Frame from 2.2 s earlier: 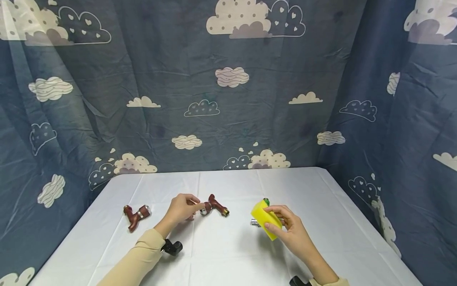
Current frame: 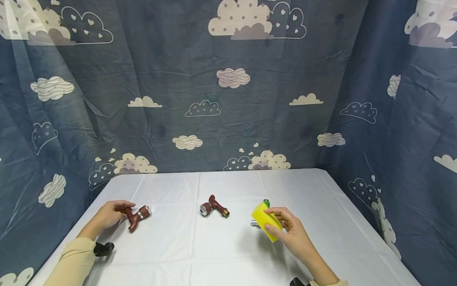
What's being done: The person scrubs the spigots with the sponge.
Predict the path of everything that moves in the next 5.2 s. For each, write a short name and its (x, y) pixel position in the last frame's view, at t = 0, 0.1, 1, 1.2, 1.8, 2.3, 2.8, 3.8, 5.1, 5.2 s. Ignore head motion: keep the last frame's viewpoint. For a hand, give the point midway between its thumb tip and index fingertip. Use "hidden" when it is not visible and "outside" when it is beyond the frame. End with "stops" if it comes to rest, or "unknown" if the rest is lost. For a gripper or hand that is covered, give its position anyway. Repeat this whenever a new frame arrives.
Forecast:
brown spigot: (135, 218) (135, 217) (148, 217) (151, 217) (170, 210) (200, 211) (226, 215) (240, 237) (242, 251) (244, 249)
yellow sponge: (266, 222) (266, 221) (267, 221) (266, 221) (266, 221) (263, 219) (247, 221) (250, 218) (255, 227) (256, 225)
left hand: (138, 209) (138, 210) (143, 212) (146, 212) (166, 205) (193, 205) (222, 212) (237, 229) (234, 235) (235, 233)
right hand: (270, 217) (270, 217) (270, 216) (270, 216) (270, 216) (267, 216) (252, 225) (254, 224) (263, 218) (264, 217)

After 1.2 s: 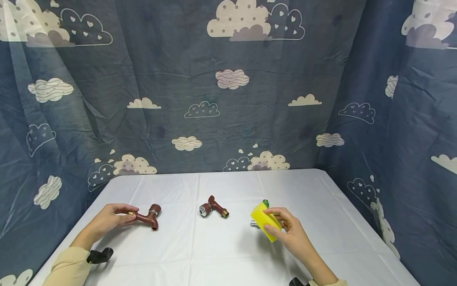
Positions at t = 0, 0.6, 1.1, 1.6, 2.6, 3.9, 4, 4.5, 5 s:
brown spigot: (150, 218) (170, 211) (200, 212) (225, 216) (239, 238) (241, 252) (243, 250) (244, 226) (237, 211)
yellow sponge: (266, 222) (266, 222) (263, 220) (247, 222) (250, 219) (254, 227) (255, 226) (254, 229) (255, 222)
left hand: (145, 213) (166, 206) (192, 206) (221, 213) (237, 229) (234, 236) (235, 234) (233, 220) (227, 209)
right hand: (269, 217) (269, 217) (266, 216) (251, 226) (253, 224) (263, 218) (263, 217) (260, 215) (260, 213)

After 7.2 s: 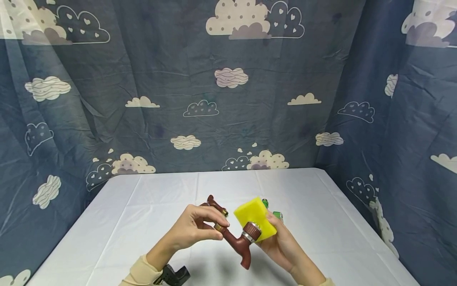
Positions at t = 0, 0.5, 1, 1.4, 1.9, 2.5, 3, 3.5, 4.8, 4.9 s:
brown spigot: (241, 243) (245, 229) (236, 208) (232, 200) (237, 207) (237, 209) (234, 217) (237, 217) (224, 198) (223, 198)
left hand: (231, 230) (233, 222) (224, 209) (224, 206) (234, 219) (236, 209) (230, 207) (235, 211) (221, 205) (221, 206)
right hand: (265, 208) (262, 212) (261, 212) (265, 209) (267, 209) (266, 212) (263, 214) (263, 216) (254, 228) (255, 227)

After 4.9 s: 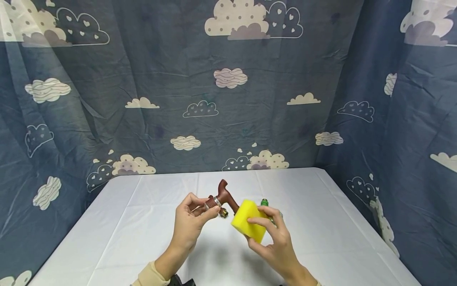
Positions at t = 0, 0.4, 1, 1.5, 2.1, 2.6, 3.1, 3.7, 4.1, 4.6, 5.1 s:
brown spigot: (223, 198) (232, 204) (240, 227) (237, 223) (234, 215) (242, 229) (234, 233) (232, 212) (232, 208) (241, 219) (245, 241)
yellow sponge: (250, 221) (259, 218) (257, 217) (251, 218) (256, 215) (258, 215) (249, 221) (247, 221) (251, 221) (253, 227) (251, 226)
left hand: (220, 206) (232, 213) (244, 226) (243, 222) (235, 214) (239, 224) (238, 222) (232, 211) (228, 207) (234, 215) (237, 227)
right hand: (255, 227) (264, 222) (265, 223) (258, 224) (260, 219) (265, 210) (254, 222) (253, 227) (256, 223) (255, 218) (257, 220)

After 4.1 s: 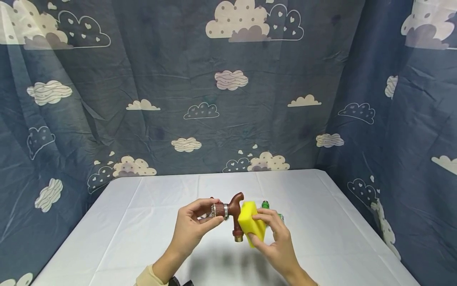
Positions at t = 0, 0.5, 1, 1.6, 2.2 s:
brown spigot: (233, 211) (242, 221) (246, 244) (237, 255) (232, 239)
yellow sponge: (252, 223) (254, 229) (252, 229) (247, 239) (249, 228)
left hand: (229, 210) (235, 218) (238, 230) (234, 238) (234, 223)
right hand: (257, 225) (256, 220) (258, 222) (251, 233) (252, 233)

